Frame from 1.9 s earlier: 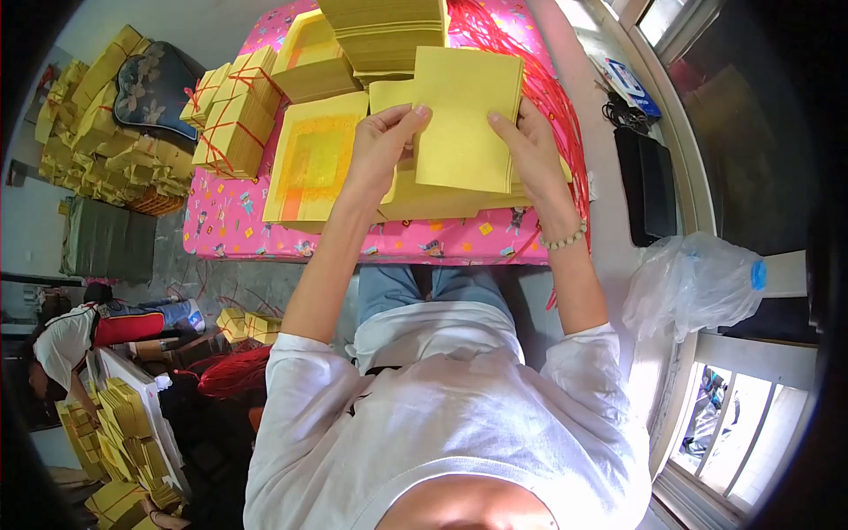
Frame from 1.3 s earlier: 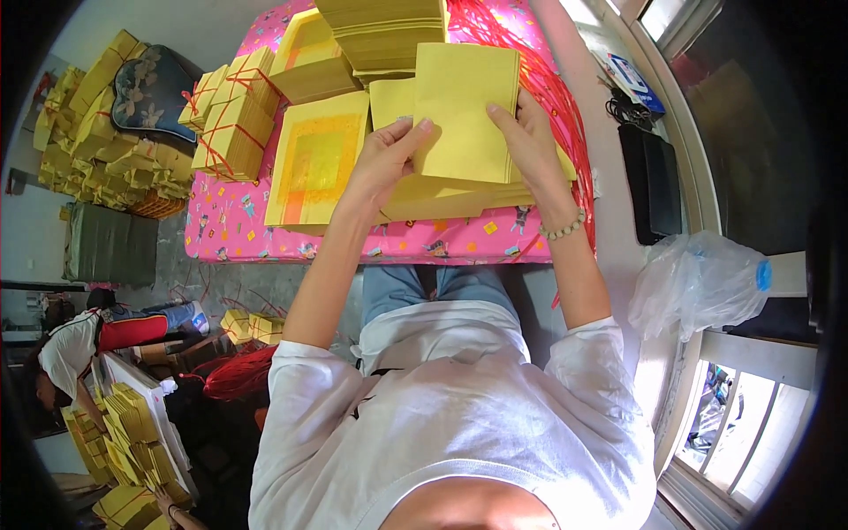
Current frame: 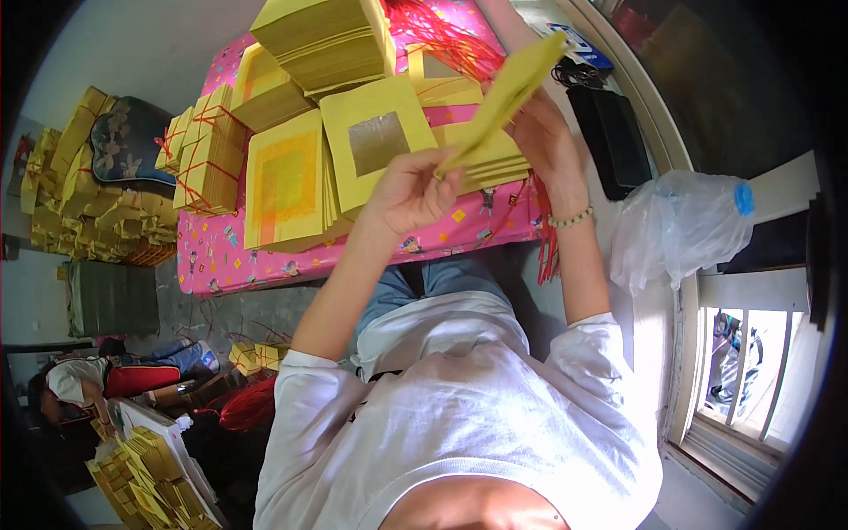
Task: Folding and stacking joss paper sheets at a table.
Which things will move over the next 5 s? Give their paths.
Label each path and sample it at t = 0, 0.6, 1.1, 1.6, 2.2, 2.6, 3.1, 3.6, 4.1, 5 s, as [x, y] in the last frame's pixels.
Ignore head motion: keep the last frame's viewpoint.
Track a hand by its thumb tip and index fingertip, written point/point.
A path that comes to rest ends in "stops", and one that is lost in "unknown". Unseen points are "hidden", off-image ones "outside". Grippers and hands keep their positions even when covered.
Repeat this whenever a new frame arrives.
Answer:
folded bunch of yellow joss paper: [505, 99] [509, 97] [480, 138] [477, 141] [486, 139] stops
left hand: [437, 146]/[467, 148] [470, 192]/[506, 195] [503, 236]/[507, 213] [489, 212]/[490, 165] [494, 212]/[494, 166] [451, 229]/[453, 212] [398, 189]/[396, 184] [395, 186]/[392, 185] [402, 186]/[393, 179] [401, 186]/[390, 172]
right hand: [526, 93]/[511, 75] [549, 119]/[543, 115] [516, 138]/[516, 138] [514, 146]/[522, 142] [474, 149]/[471, 136] [444, 180]/[444, 163] [436, 167]/[442, 161] [435, 164]/[443, 159] [429, 161]/[439, 156] [403, 110]/[394, 108]

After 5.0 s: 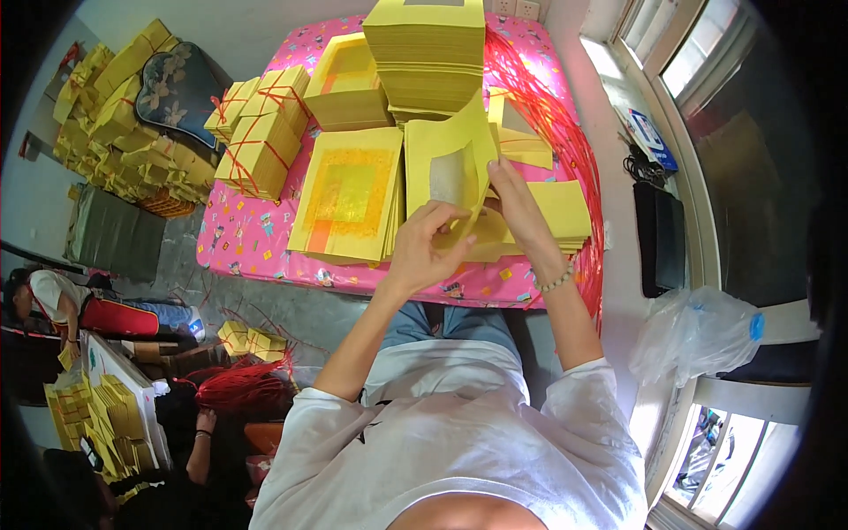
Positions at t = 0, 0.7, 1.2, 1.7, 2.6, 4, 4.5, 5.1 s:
left hand: [471, 237]/[464, 219] [468, 188]/[462, 179] [460, 189]/[465, 187] [463, 189]/[468, 188] [468, 190]/[471, 189] [478, 191]/[480, 195] stops
right hand: [493, 162]/[479, 153] [474, 189]/[466, 157] [477, 184]/[472, 156] [484, 181]/[475, 157] [487, 180]/[476, 158] [490, 179]/[478, 156] [490, 180]/[480, 157] [496, 164]/[479, 153]

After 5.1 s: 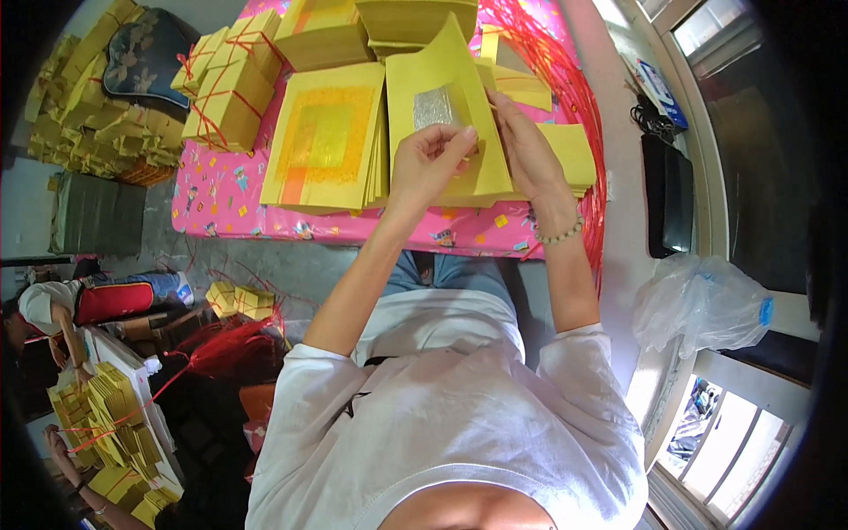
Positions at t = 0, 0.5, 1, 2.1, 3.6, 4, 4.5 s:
bunch of yellow joss paper with silver foil: [444, 111] [447, 105] [451, 112] [427, 108] [459, 89] [457, 98] [449, 98]
left hand: [472, 134]/[473, 140] [400, 101]/[386, 84] [402, 106]/[402, 88] [347, 119]/[381, 100] [451, 89]/[436, 62] [437, 74]/[440, 71] [427, 81]/[428, 69]
right hand: [492, 101]/[471, 89] [497, 101]/[491, 77] [506, 105]/[497, 76] [499, 116]/[493, 100] [481, 68]/[477, 50] [477, 62]/[465, 55] [468, 66]/[459, 54]

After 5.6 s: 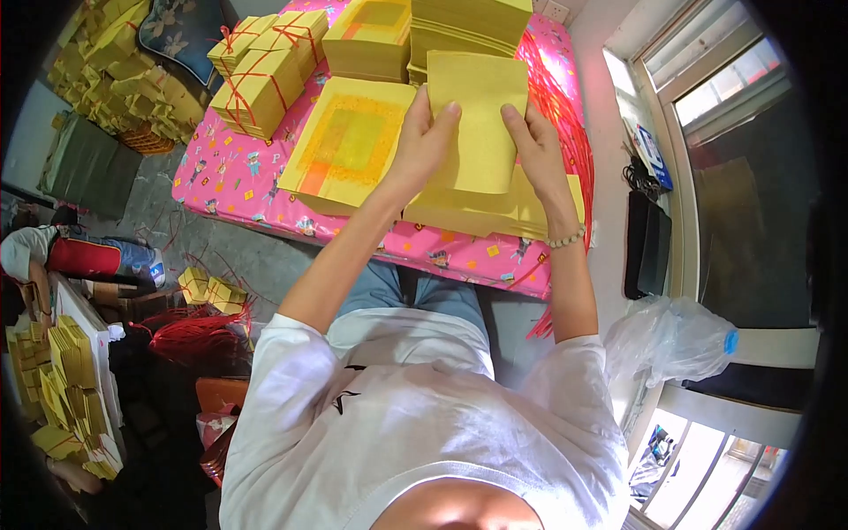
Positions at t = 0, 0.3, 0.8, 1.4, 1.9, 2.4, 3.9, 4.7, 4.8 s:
bunch of yellow joss paper with silver foil: [476, 122] [482, 127] [482, 130] [477, 164] [474, 192] [447, 152] [497, 110] [562, 177] [548, 183]
left hand: [458, 105]/[460, 89] [468, 106]/[469, 101] [468, 111]/[468, 103] [463, 146]/[461, 120] [460, 174]/[457, 146] [433, 132]/[433, 112] [492, 94]/[490, 84] [553, 140]/[552, 117] [549, 164]/[550, 144]
right hand: [508, 108]/[505, 94] [512, 111]/[499, 97] [512, 113]/[499, 100] [522, 135]/[503, 128] [527, 138]/[512, 144] [485, 140]/[477, 154] [534, 159]/[526, 161] [594, 188]/[594, 187] [581, 195]/[582, 196]

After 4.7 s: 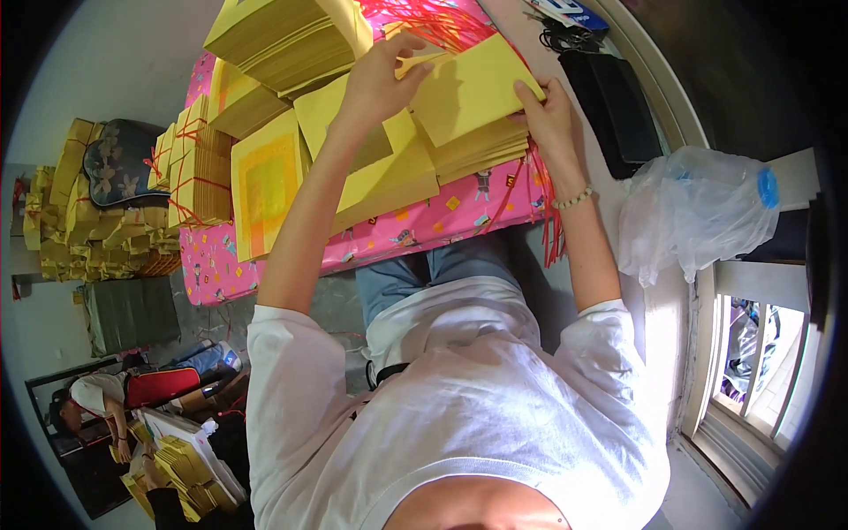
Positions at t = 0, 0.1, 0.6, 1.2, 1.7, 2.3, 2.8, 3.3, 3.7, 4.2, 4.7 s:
bunch of yellow joss paper with silver foil: [474, 90] [474, 103] [480, 115] [469, 119] stops
left hand: [429, 64]/[417, 44] [445, 89]/[437, 68] [466, 148]/[464, 123] [433, 168]/[424, 137] [403, 174]/[397, 166] [382, 173]/[383, 169] [377, 177]/[380, 171] [379, 177]/[381, 171] [379, 176]/[382, 170] [384, 177]/[385, 172] [403, 186]/[406, 171]
right hand: [515, 79]/[520, 77] [512, 94]/[518, 94] [506, 117]/[524, 108] [513, 111]/[517, 101] [474, 160]/[474, 149] [435, 180]/[437, 163] [434, 173]/[429, 150] [436, 171]/[428, 150] [438, 167]/[431, 148] [422, 172]/[419, 155] [431, 176]/[428, 157]

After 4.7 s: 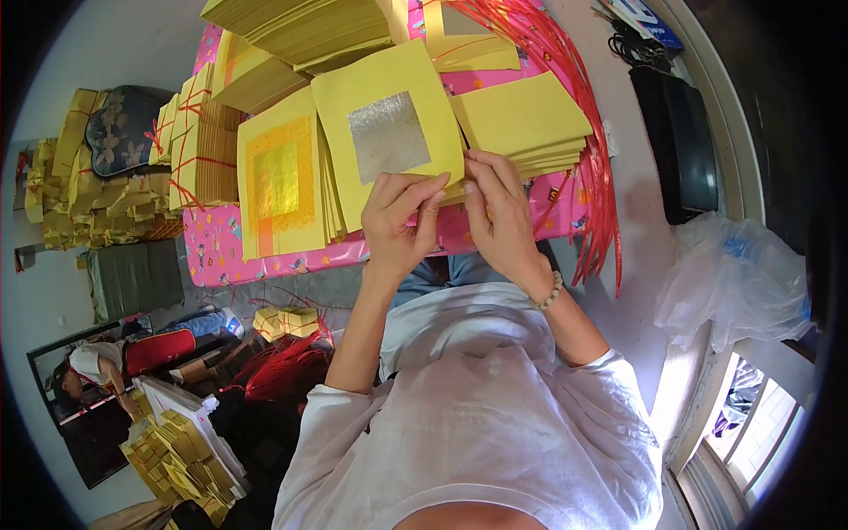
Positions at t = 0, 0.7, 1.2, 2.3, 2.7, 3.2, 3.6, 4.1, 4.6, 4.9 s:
left hand: [437, 193]/[442, 178] [427, 183]/[431, 173] [421, 180]/[422, 174] [422, 181]/[425, 172] [420, 179]/[424, 172] [419, 180]/[425, 172] [432, 185]/[430, 173] [420, 180]/[422, 171] [415, 176]/[415, 170] [423, 176]/[426, 171]

